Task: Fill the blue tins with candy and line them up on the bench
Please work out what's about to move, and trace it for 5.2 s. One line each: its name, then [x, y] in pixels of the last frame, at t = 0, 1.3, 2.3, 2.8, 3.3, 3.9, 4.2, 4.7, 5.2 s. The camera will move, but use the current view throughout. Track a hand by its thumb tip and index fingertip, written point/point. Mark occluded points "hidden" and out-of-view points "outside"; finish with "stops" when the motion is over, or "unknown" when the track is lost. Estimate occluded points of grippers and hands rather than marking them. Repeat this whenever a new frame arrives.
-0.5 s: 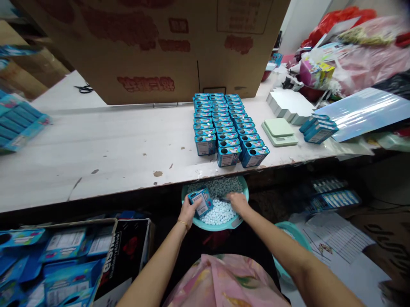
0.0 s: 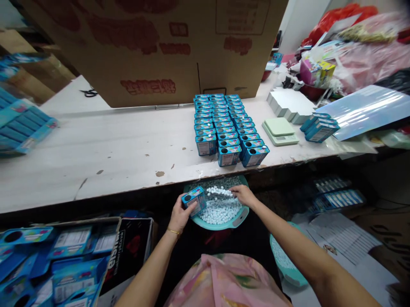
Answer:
blue candy tin: [194, 200] [207, 200] [193, 195] [203, 197] [198, 176] [205, 152] stops
blue candy tin: [69, 242] [69, 242] [69, 242] [69, 242] [69, 242] [69, 242] [67, 247] [35, 259] [178, 225]
metal candy scoop: [221, 192] [219, 200] [219, 192] [211, 195] [237, 185] [232, 198] [228, 203] [234, 202] [224, 198]
left hand: [196, 202]/[190, 194] [205, 197]/[200, 194] [197, 200]/[191, 191] [203, 203]/[202, 192] [199, 182]/[194, 172] [128, 204]/[120, 197] [92, 247]/[66, 241] [18, 269]/[50, 244] [171, 226]/[178, 214]
right hand: [232, 193]/[227, 192] [222, 199]/[218, 198] [233, 191]/[227, 190] [221, 193]/[220, 193] [255, 186]/[247, 185] [242, 200]/[237, 198] [237, 203]/[234, 203] [246, 200]/[240, 201] [228, 199]/[224, 199]

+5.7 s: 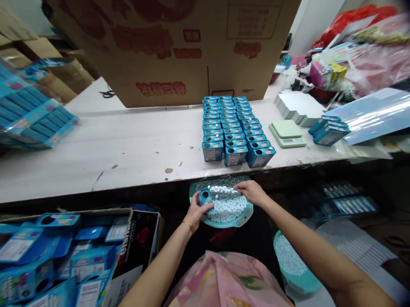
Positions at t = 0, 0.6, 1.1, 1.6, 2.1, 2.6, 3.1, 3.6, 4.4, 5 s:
blue candy tin: [205, 200] [218, 201] [206, 196] [202, 195] [205, 198] [209, 196] [213, 197] [200, 196] [206, 194] [196, 197]
metal candy scoop: [222, 189] [222, 191] [240, 191] [223, 195] [220, 192] [218, 191] [226, 197] [225, 189] [237, 192] [221, 194]
left hand: [213, 203]/[202, 192] [219, 212]/[211, 193] [208, 198]/[204, 193] [203, 198]/[200, 192] [209, 201]/[206, 193] [211, 200]/[207, 192] [213, 195]/[209, 191] [201, 200]/[198, 193] [207, 197]/[204, 190] [197, 201]/[194, 194]
right hand: [238, 190]/[233, 191] [225, 189]/[224, 192] [250, 189]/[247, 192] [233, 196]/[229, 195] [238, 190]/[232, 192] [230, 189]/[230, 193] [232, 198]/[228, 198] [239, 188]/[233, 188] [247, 189]/[243, 191] [234, 194]/[229, 193]

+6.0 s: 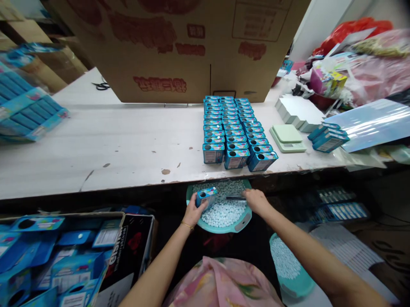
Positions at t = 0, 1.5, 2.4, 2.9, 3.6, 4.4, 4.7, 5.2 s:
blue candy tin: [206, 197] [204, 201] [207, 166] [215, 162] stops
blue candy tin: [107, 235] [107, 235] [107, 235] [107, 235] [107, 235] [107, 235] [112, 231] [84, 256]
metal candy scoop: [236, 198] [216, 196] [234, 202] [236, 198] [222, 144] [224, 186] [224, 199] [231, 204]
left hand: [207, 201]/[203, 194] [205, 205]/[203, 195] [208, 170]/[205, 163] [198, 179]/[194, 170] [187, 203]/[189, 198] [87, 259]/[75, 251] [118, 235]/[98, 237] [77, 267]/[67, 253]
right hand: [246, 196]/[241, 198] [233, 194]/[228, 197] [245, 198]/[240, 200] [249, 197]/[244, 199] [238, 142]/[233, 144] [240, 187]/[236, 186] [236, 201]/[233, 199] [242, 206]/[237, 206]

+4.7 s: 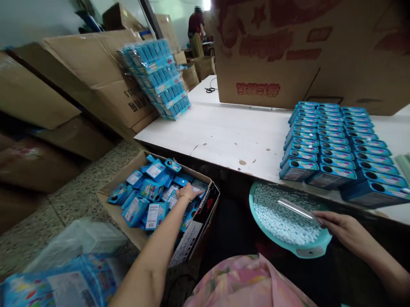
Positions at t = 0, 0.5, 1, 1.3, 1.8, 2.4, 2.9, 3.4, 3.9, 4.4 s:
blue candy tin: [199, 188] [204, 191] [259, 206] [257, 201] [273, 200] [270, 196] [258, 192] [275, 201] [275, 201] [266, 195]
metal candy scoop: [297, 210] [298, 220] [290, 213] [275, 208] [293, 204] [312, 213] [281, 207] [290, 202] [292, 202] [299, 215]
left hand: [201, 192]/[190, 187] [199, 196]/[196, 185] [257, 210]/[253, 199] [256, 204]/[252, 194] [272, 205]/[274, 195] [269, 201]/[266, 191] [258, 197]/[254, 187] [272, 205]/[275, 196] [274, 205]/[275, 196] [266, 200]/[262, 190]
right hand: [316, 219]/[308, 216] [315, 229]/[306, 227] [299, 218]/[293, 217] [290, 213]/[283, 207] [319, 210]/[306, 207] [330, 218]/[321, 218] [295, 213]/[289, 210] [312, 208]/[304, 209] [310, 205]/[305, 207] [314, 220]/[306, 218]

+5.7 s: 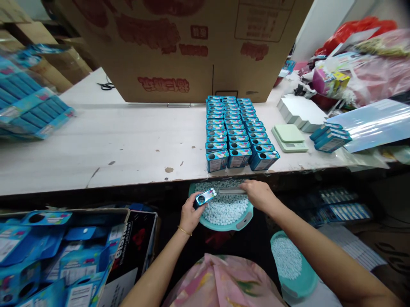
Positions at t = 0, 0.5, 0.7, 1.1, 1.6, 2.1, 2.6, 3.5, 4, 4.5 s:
blue candy tin: [206, 197] [188, 201] [187, 200] [202, 199] [204, 200] [202, 198] [201, 170] [189, 148] stops
blue candy tin: [82, 264] [82, 264] [82, 264] [82, 264] [82, 264] [82, 264] [82, 264] [82, 264] [66, 259] [175, 217]
metal candy scoop: [231, 191] [220, 197] [216, 192] [220, 191] [215, 195] [234, 189] [239, 189] [238, 205] [235, 209] [238, 201]
left hand: [205, 203]/[203, 194] [191, 206]/[186, 198] [190, 206]/[184, 197] [203, 203]/[200, 193] [205, 205]/[205, 195] [201, 204]/[199, 192] [202, 174]/[197, 164] [100, 238]/[95, 232] [67, 269]/[68, 252] [167, 211]/[173, 208]
right hand: [247, 191]/[241, 192] [222, 197]/[217, 195] [228, 195]/[222, 193] [236, 190]/[228, 190] [228, 194]/[226, 195] [251, 189]/[243, 190] [255, 190]/[246, 190] [248, 204]/[245, 205] [246, 208]/[242, 208] [250, 201]/[246, 201]

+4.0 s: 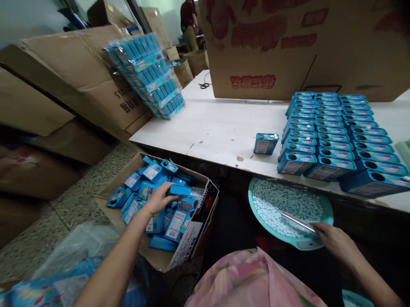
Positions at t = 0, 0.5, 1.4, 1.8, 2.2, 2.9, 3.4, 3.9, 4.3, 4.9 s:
blue candy tin: [179, 191] [243, 198] [259, 197] [272, 199] [277, 202] [273, 199] [261, 192] [260, 193] [268, 198] [260, 190]
metal candy scoop: [299, 223] [307, 216] [290, 196] [293, 196] [296, 197] [300, 198] [282, 208] [289, 203] [289, 199] [303, 214]
left hand: [178, 197]/[178, 188] [237, 190]/[240, 190] [253, 201]/[247, 189] [267, 206]/[261, 191] [272, 207]/[272, 194] [270, 203]/[269, 192] [260, 197]/[253, 186] [257, 198]/[253, 187] [266, 203]/[267, 193] [258, 197]/[252, 186]
right hand: [316, 228]/[307, 226] [326, 224]/[317, 221] [306, 205]/[298, 203] [316, 202]/[304, 201] [316, 195]/[308, 194] [320, 197]/[315, 199] [292, 212]/[285, 209] [308, 212]/[300, 208] [312, 204]/[304, 204] [320, 217]/[311, 216]

